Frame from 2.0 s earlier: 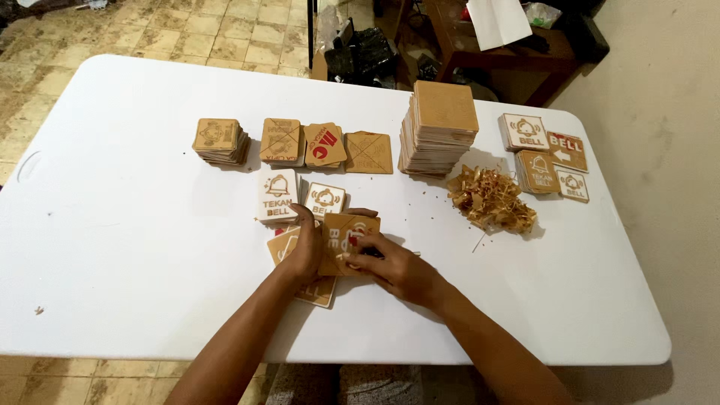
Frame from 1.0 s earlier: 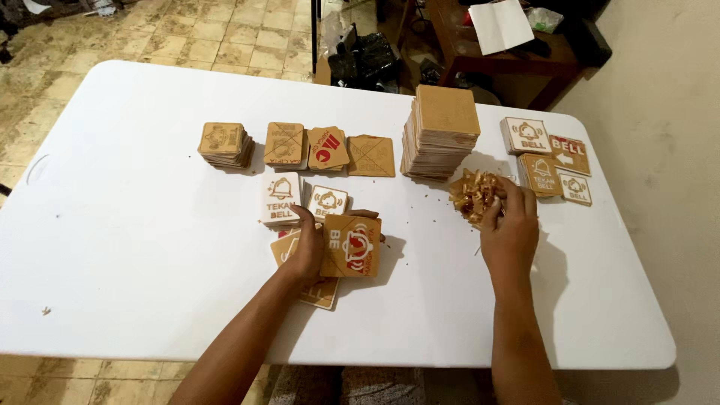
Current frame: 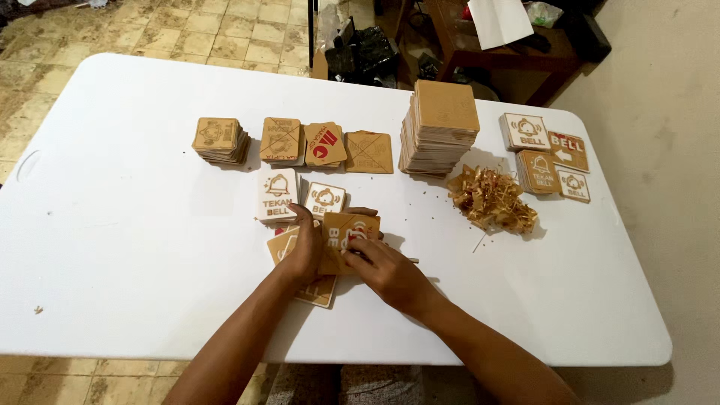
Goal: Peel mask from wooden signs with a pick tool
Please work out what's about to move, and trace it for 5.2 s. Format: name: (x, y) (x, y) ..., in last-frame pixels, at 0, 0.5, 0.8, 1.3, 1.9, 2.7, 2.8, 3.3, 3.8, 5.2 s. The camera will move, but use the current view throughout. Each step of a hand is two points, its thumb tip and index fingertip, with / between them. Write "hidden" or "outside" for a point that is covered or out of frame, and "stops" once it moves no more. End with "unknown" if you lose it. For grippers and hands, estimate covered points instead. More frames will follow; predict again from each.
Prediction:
left hand: (316, 192)/(368, 213) (346, 193)/(382, 221) (314, 193)/(375, 217) (292, 187)/(367, 211) (287, 197)/(371, 209) (325, 188)/(374, 210) (326, 188)/(369, 211) (320, 250)/(312, 226) (325, 193)/(372, 202) (281, 192)/(369, 205)
right hand: (354, 262)/(343, 254) (355, 261)/(342, 254) (351, 264)/(340, 257) (407, 229)/(396, 215) (515, 201)/(512, 178) (350, 268)/(341, 261) (349, 268)/(341, 261) (351, 264)/(342, 261) (349, 265)/(342, 263) (523, 192)/(520, 169)

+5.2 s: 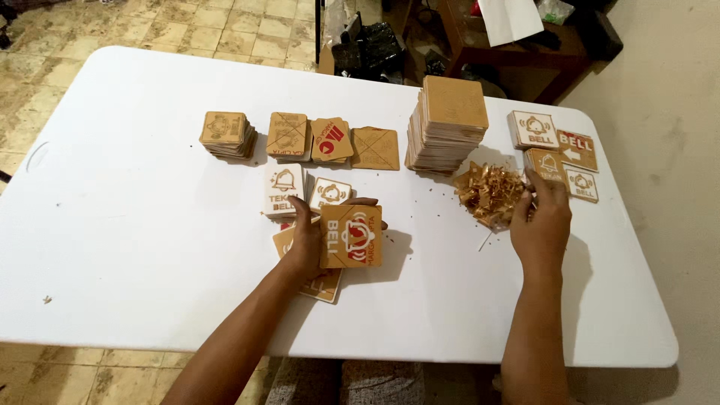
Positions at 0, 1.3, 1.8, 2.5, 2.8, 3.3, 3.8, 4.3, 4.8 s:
brown BELL sign with red logo: (351, 235) (354, 229) (355, 229) (358, 232) (358, 232) (359, 232) (359, 230) (362, 235) (364, 246)
thin pick tool: hidden (401, 223) (401, 222) (402, 220) (402, 219) (402, 218) (402, 218) (403, 215) (415, 213)
left hand: (290, 188)/(377, 202) (363, 241)/(354, 183) (365, 242)/(354, 185) (368, 254)/(355, 192) (366, 250)/(355, 190) (364, 252)/(358, 188) (366, 241)/(355, 186) (364, 249)/(367, 192) (367, 242)/(380, 195)
right hand: (533, 192)/(531, 169) (396, 228)/(384, 218) (397, 228)/(385, 218) (394, 231)/(381, 215) (394, 227)/(379, 210) (399, 227)/(382, 208) (403, 220)/(387, 210) (407, 217)/(392, 207) (417, 218)/(403, 206)

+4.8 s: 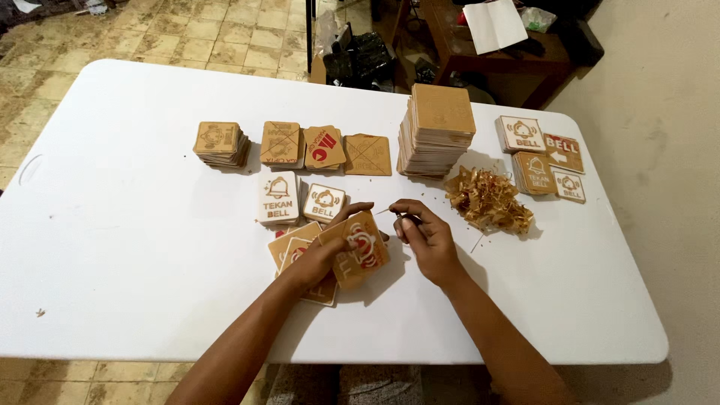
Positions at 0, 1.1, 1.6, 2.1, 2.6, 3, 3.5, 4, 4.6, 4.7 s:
brown BELL sign with red logo: (356, 249) (352, 252) (361, 259) (353, 252) (352, 248) (351, 249) (350, 249) (346, 244) stops
thin pick tool: (405, 216) (404, 233) (405, 232) (406, 231) (407, 231) (417, 223) (455, 222) (410, 249) (394, 251) (396, 250)
left hand: (358, 245)/(370, 199) (296, 223)/(378, 212) (332, 232)/(397, 217) (296, 215)/(380, 213) (293, 208)/(377, 207) (294, 209)/(380, 211) (293, 211)/(381, 212) (284, 207)/(370, 202) stops
right hand: (408, 220)/(394, 209) (382, 247)/(387, 218) (372, 235)/(368, 232) (375, 251)/(367, 248) (406, 230)/(402, 231) (420, 217)/(417, 217) (478, 203)/(476, 201) (396, 257)/(392, 247) (370, 268)/(362, 264) (369, 268)/(363, 264)

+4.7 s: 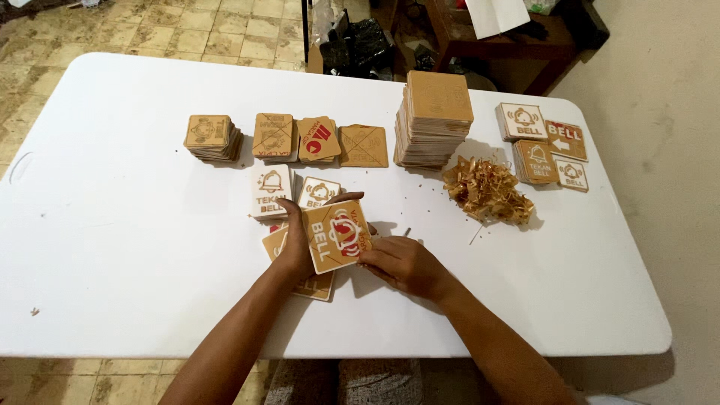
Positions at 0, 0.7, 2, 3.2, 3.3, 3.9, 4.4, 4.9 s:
brown BELL sign with red logo: (338, 236) (336, 234) (337, 237) (311, 259) (311, 260) (317, 266) (328, 270) (317, 284)
small stack of brown BELL signs: (297, 260) (297, 260) (297, 260) (297, 260) (297, 260) (304, 256) (316, 263) (308, 274)
left hand: (275, 197)/(360, 193) (273, 195)/(358, 190) (275, 201)/(358, 190) (316, 304)/(266, 229) (306, 294)/(254, 231) (303, 269)/(272, 239) (246, 262)/(259, 250) (299, 284)/(265, 257)
right hand: (364, 263)/(358, 259) (362, 258)/(354, 251) (521, 178)/(524, 179) (496, 185)/(504, 174) (468, 193)/(474, 185) (341, 296)/(332, 255) (352, 294)/(341, 257) (351, 304)/(336, 248)

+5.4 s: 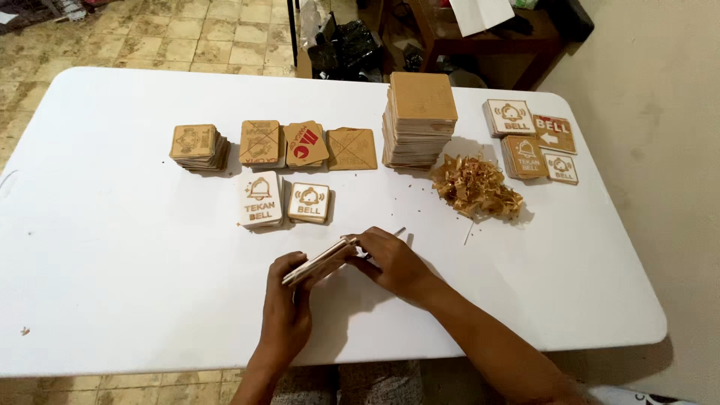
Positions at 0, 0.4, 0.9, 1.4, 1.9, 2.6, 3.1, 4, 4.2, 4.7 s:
brown BELL sign with red logo: (325, 264) (321, 268) (322, 269) (327, 272) (296, 274) (298, 271) (297, 277) stops
small stack of brown BELL signs: (319, 259) (317, 260) (315, 257) (319, 261) (294, 272) (297, 272) (297, 280) stops
thin pick tool: (384, 243) (385, 246) (375, 256) (376, 256) (384, 246) (385, 246) hidden hidden hidden hidden
brown masked sign with X mark: (351, 149) (351, 149) (351, 149) (351, 149) (351, 149) (351, 149) (351, 148) (378, 225) (378, 228) (381, 235)
left hand: (303, 279)/(300, 258) (312, 279)/(286, 248) (318, 282)/(288, 252) (302, 283)/(295, 254) (274, 272)/(267, 241) (308, 266)/(302, 228) (319, 266)/(330, 247) (316, 265)/(328, 246) (330, 257)/(336, 241) (352, 233)/(356, 214)
right hand: (345, 260)/(349, 251) (353, 267)/(341, 238) (354, 266)/(340, 239) (351, 268)/(335, 239) (351, 259)/(350, 218) (352, 258)/(347, 225) (352, 181)/(352, 158) (378, 259)/(378, 203) (379, 253)/(374, 200) (378, 268)/(391, 207)

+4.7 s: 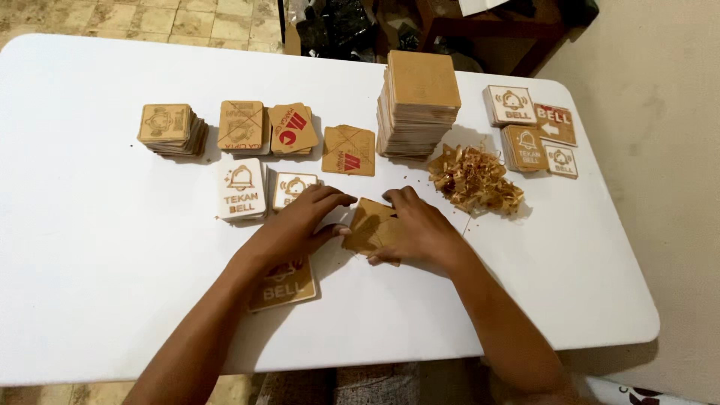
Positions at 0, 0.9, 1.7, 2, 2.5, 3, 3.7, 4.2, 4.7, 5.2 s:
thin pick tool: hidden hidden hidden hidden (376, 204) (377, 211) (378, 222) (380, 223) (368, 205) (377, 200)
brown masked sign with X mark: (375, 231) (357, 223) (316, 188) (318, 199) (319, 197) (308, 198) (299, 199) (300, 200) (313, 202) (324, 209)
left hand: (343, 229)/(348, 208) (314, 161)/(344, 167) (283, 160)/(313, 160) (307, 178)/(320, 178) (313, 173)/(325, 174) (279, 170)/(315, 173) (253, 160)/(316, 164) (251, 158)/(321, 161) (300, 182)/(335, 168) (331, 209)/(328, 164)
right hand: (371, 266)/(385, 200) (359, 225)/(378, 207) (381, 200)/(369, 173) (378, 208)/(367, 183) (374, 213)/(354, 191) (357, 225)/(342, 220) (354, 227)/(338, 224) (357, 227)/(341, 221) (369, 213)/(353, 203) (377, 204)/(365, 194)

